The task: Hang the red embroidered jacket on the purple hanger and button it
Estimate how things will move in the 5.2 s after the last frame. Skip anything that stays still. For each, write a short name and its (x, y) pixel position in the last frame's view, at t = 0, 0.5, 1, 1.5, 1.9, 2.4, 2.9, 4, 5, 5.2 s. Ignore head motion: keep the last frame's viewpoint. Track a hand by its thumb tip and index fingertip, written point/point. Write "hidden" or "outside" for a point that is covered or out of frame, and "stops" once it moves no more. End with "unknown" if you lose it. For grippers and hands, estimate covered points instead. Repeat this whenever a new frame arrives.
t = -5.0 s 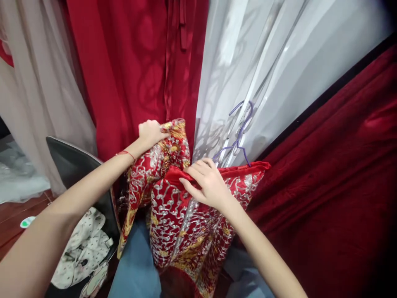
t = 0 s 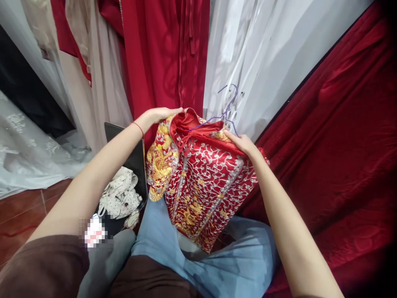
red and gold embroidered jacket: (165, 156) (178, 160) (179, 163) (177, 167) (179, 157) (211, 156) (201, 155) (202, 160) (200, 158) (198, 159)
purple hanger: (223, 118) (224, 117) (226, 116) (231, 115) (229, 107) (227, 109) (224, 114) (223, 115) (225, 116) (227, 116)
red embroidered skirt: (206, 190) (207, 194) (212, 195) (207, 198) (211, 196) (212, 198) stops
right hand: (224, 132)/(229, 143) (221, 133)/(230, 143) (224, 133)/(232, 143) (219, 136)/(226, 143) (241, 128)/(236, 141) (254, 124)/(263, 136) (236, 127)/(245, 132) (264, 163)/(269, 162) (263, 154)/(272, 155) (263, 152)/(268, 152)

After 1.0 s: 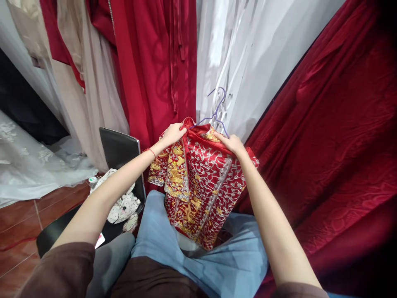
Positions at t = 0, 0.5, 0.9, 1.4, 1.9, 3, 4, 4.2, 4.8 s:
red and gold embroidered jacket: (174, 164) (173, 167) (174, 158) (204, 155) (194, 155) (195, 159) (193, 158) (192, 159) (195, 160)
purple hanger: (214, 118) (218, 116) (216, 109) (214, 111) (212, 115) stops
red embroidered skirt: (205, 190) (200, 194) (202, 190) (202, 192) (201, 193) (200, 197) (202, 196) (203, 196) (199, 201)
left hand: (186, 129)/(184, 134) (221, 128)/(222, 123) (224, 126)/(226, 123) (224, 126)/(225, 126) (224, 126)/(224, 129) (228, 130)/(224, 132) (238, 144)/(232, 130) (239, 145)/(232, 137) (227, 135)/(229, 132)
right hand: (214, 132)/(223, 142) (210, 136)/(218, 143) (229, 128)/(225, 140) (240, 123)/(249, 134) (224, 127)/(234, 131) (252, 158)/(257, 157) (250, 151)/(259, 150) (250, 148)/(255, 148) (231, 143)/(227, 146)

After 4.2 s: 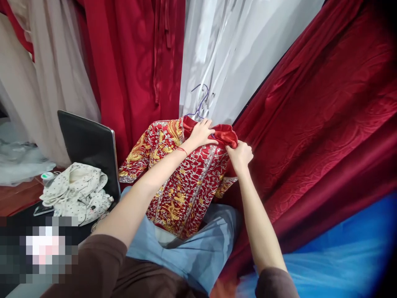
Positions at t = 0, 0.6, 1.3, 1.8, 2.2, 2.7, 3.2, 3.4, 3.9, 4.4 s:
red and gold embroidered jacket: (174, 153) (177, 154) (178, 162) (178, 158) (183, 159) (186, 157) (186, 162) stops
red embroidered skirt: (185, 189) (181, 194) (165, 216) stops
left hand: (218, 141)/(212, 133) (208, 131)/(211, 129) (174, 112)/(170, 123) (168, 111)/(165, 122) (190, 110)/(186, 122) (167, 167)/(165, 167) (167, 186)/(165, 186) (179, 204)/(181, 190) (183, 206)/(184, 196) (174, 205)/(175, 203)
right hand: (228, 145)/(232, 145) (213, 139)/(208, 142) (218, 133)/(221, 137) (224, 124)/(225, 131) (200, 115)/(199, 114) (192, 178)/(193, 179) (176, 188)/(175, 192) (182, 180)/(184, 187) (195, 182)/(191, 186) unknown

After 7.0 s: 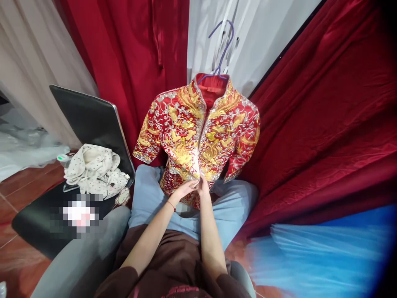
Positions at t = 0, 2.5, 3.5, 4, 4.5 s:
left hand: (196, 182)/(195, 180) (191, 178)/(187, 173) stops
right hand: (198, 174)/(197, 175) (191, 179)/(192, 178) stops

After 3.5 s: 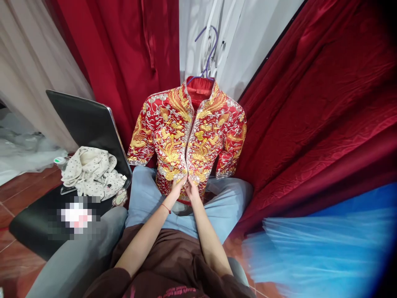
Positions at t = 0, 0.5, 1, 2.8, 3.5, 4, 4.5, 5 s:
right hand: (187, 177)/(188, 177) (189, 176)/(189, 175) (188, 177)/(189, 176) (182, 180)/(184, 183) (183, 181)/(185, 186) (181, 174)/(182, 181) (185, 155)/(183, 160) (184, 157)/(182, 161)

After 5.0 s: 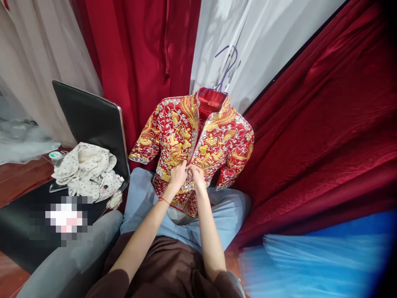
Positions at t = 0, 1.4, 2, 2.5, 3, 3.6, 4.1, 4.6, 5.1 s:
red and gold embroidered jacket: (194, 142) (195, 142) (199, 143) (198, 144) (199, 144) (200, 140) (196, 143) (194, 143) (201, 149)
left hand: (187, 167)/(187, 164) (190, 148)/(190, 143) (207, 114)/(206, 112) (201, 99)/(197, 95) (199, 101)/(196, 89) (166, 98)/(165, 99) (153, 119)/(152, 121) (152, 147)/(149, 149) (152, 152)/(151, 153)
right hand: (189, 165)/(187, 168) (202, 120)/(200, 129) (205, 120)/(207, 127) (226, 111)/(228, 109) (233, 114)/(237, 111) (242, 117)/(253, 127) (242, 144)/(245, 143) (235, 180)/(236, 183) (261, 191)/(265, 190)

